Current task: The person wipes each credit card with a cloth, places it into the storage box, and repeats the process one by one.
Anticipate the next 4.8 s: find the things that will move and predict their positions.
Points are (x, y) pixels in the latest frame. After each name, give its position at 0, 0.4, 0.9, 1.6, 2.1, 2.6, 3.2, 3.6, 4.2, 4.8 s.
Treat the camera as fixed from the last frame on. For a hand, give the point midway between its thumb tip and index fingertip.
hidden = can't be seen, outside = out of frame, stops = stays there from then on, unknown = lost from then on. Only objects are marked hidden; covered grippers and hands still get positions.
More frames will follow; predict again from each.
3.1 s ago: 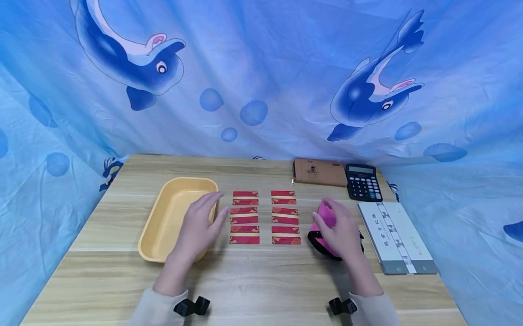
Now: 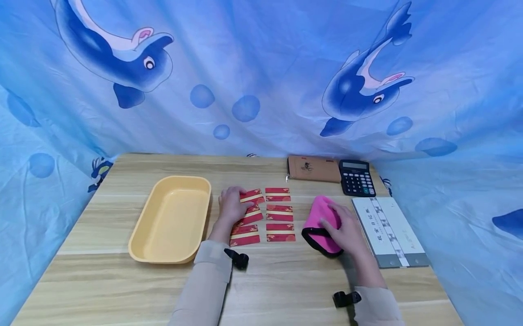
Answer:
red credit card with gold stripe: (252, 197) (248, 195) (250, 189) (262, 195) (258, 198) (256, 196) (257, 197) (259, 193) (278, 191) (291, 182)
pink cloth with black trim: (323, 225) (323, 225) (323, 225) (322, 225) (323, 226) (325, 222) (323, 218) (318, 216) (297, 214) (280, 216)
left hand: (245, 197) (242, 194) (238, 186) (248, 190) (244, 193) (237, 190) (238, 191) (239, 189) (263, 190) (266, 193)
right hand: (321, 211) (321, 211) (320, 210) (320, 205) (317, 208) (324, 199) (321, 191) (314, 190) (287, 190) (272, 193)

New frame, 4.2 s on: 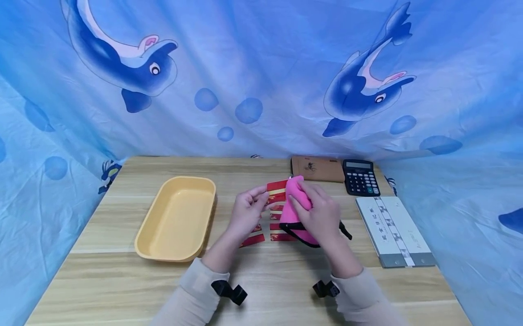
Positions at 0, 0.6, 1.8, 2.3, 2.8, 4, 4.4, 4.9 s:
red credit card with gold stripe: (279, 191) (291, 181) (257, 199) (257, 195) (266, 192) (270, 190) (267, 192) (265, 191)
pink cloth with black trim: (299, 213) (282, 215) (307, 210) (307, 210) (304, 210) (290, 211) (281, 211) (280, 215)
left hand: (266, 190) (268, 193) (253, 187) (253, 185) (254, 190) (256, 190) (260, 193) (263, 195)
right hand: (289, 190) (274, 193) (301, 185) (302, 185) (300, 185) (281, 186) (270, 194) (269, 190)

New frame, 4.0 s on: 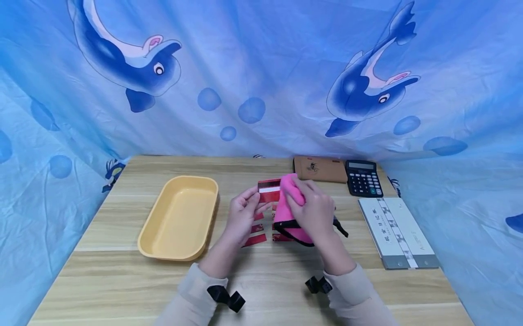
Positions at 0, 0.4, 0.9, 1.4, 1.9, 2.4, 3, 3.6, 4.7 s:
red credit card with gold stripe: (272, 190) (269, 192) (267, 190) (273, 193) (262, 190) (245, 185) (202, 171) (194, 185) (198, 201)
pink cloth with black trim: (292, 211) (283, 211) (282, 215) (295, 213) (305, 212) (312, 214) (320, 215) stops
left hand: (258, 190) (262, 192) (265, 195) (258, 196) (245, 191) (223, 182) (182, 173) (172, 187) (177, 197)
right hand: (283, 186) (272, 194) (271, 189) (288, 186) (298, 186) (308, 187) (317, 188) (316, 191) (311, 194)

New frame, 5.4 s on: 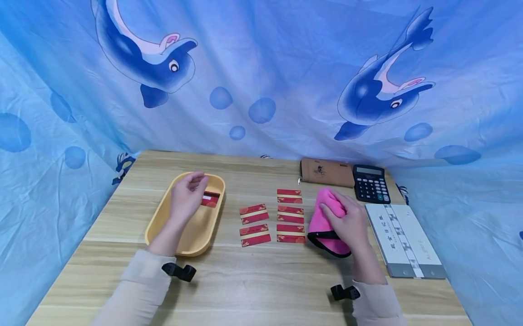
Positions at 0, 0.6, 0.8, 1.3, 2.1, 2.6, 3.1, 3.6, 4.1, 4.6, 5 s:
red credit card with gold stripe: (289, 197) (289, 197) (289, 197) (289, 197) (291, 196) (290, 196) (289, 196) (286, 194) (290, 193) (298, 194) (280, 191)
pink cloth with black trim: (328, 223) (334, 227) (335, 228) (337, 232) (342, 234) (342, 235) (343, 236) (343, 236) (339, 235) (328, 233) (325, 231)
left hand: (200, 177) (258, 186) (269, 194) (278, 194) (278, 193) (279, 193) (279, 195) (273, 189) (277, 191) (282, 190) (261, 188)
right hand: (323, 198) (330, 202) (331, 204) (333, 208) (338, 209) (338, 210) (339, 211) (340, 210) (336, 211) (323, 210) (318, 208)

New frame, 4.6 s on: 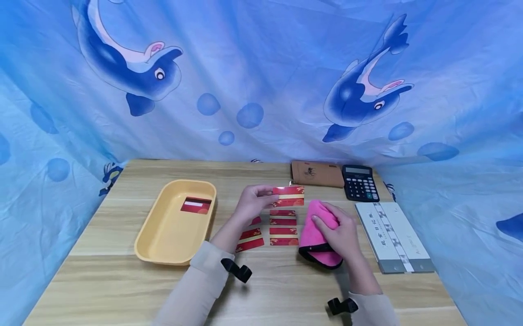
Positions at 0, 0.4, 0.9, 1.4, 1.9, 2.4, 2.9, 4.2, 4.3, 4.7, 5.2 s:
red credit card with gold stripe: (288, 197) (270, 194) (273, 195) (282, 190) (277, 194) (277, 193) (256, 202) (233, 200) (238, 200) (249, 203) (260, 199)
pink cloth with black trim: (320, 234) (316, 232) (299, 216) (274, 222) (268, 226) (266, 223) (298, 217) (293, 221) (290, 221) (277, 221) (279, 218)
left hand: (273, 193) (252, 192) (256, 194) (257, 200) (255, 201) (253, 201) (237, 194) (229, 192) (232, 190) (243, 195) (252, 199)
right hand: (314, 211) (309, 209) (290, 192) (265, 199) (259, 203) (259, 202) (293, 191) (290, 196) (288, 197) (270, 198) (271, 194)

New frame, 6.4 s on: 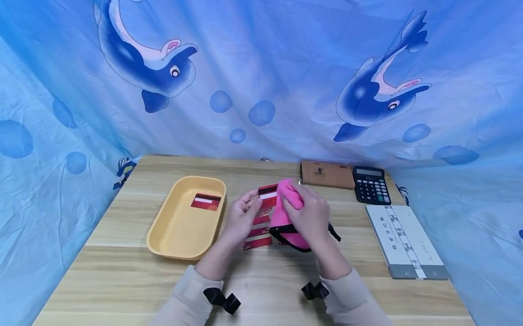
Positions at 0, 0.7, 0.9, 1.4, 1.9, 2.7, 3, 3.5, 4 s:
red credit card with gold stripe: (270, 196) (242, 190) (229, 186) (208, 182) (203, 193) (207, 202) stops
pink cloth with black trim: (288, 216) (311, 217) (314, 218) (317, 220) (317, 222) (316, 223) (317, 223) (319, 224) (323, 226)
left hand: (259, 196) (224, 188) (211, 184) (189, 181) (185, 192) (191, 201) (188, 198) (198, 183) (238, 191)
right hand: (281, 190) (308, 189) (312, 190) (315, 193) (315, 194) (312, 197) (312, 197) (315, 198) (321, 200)

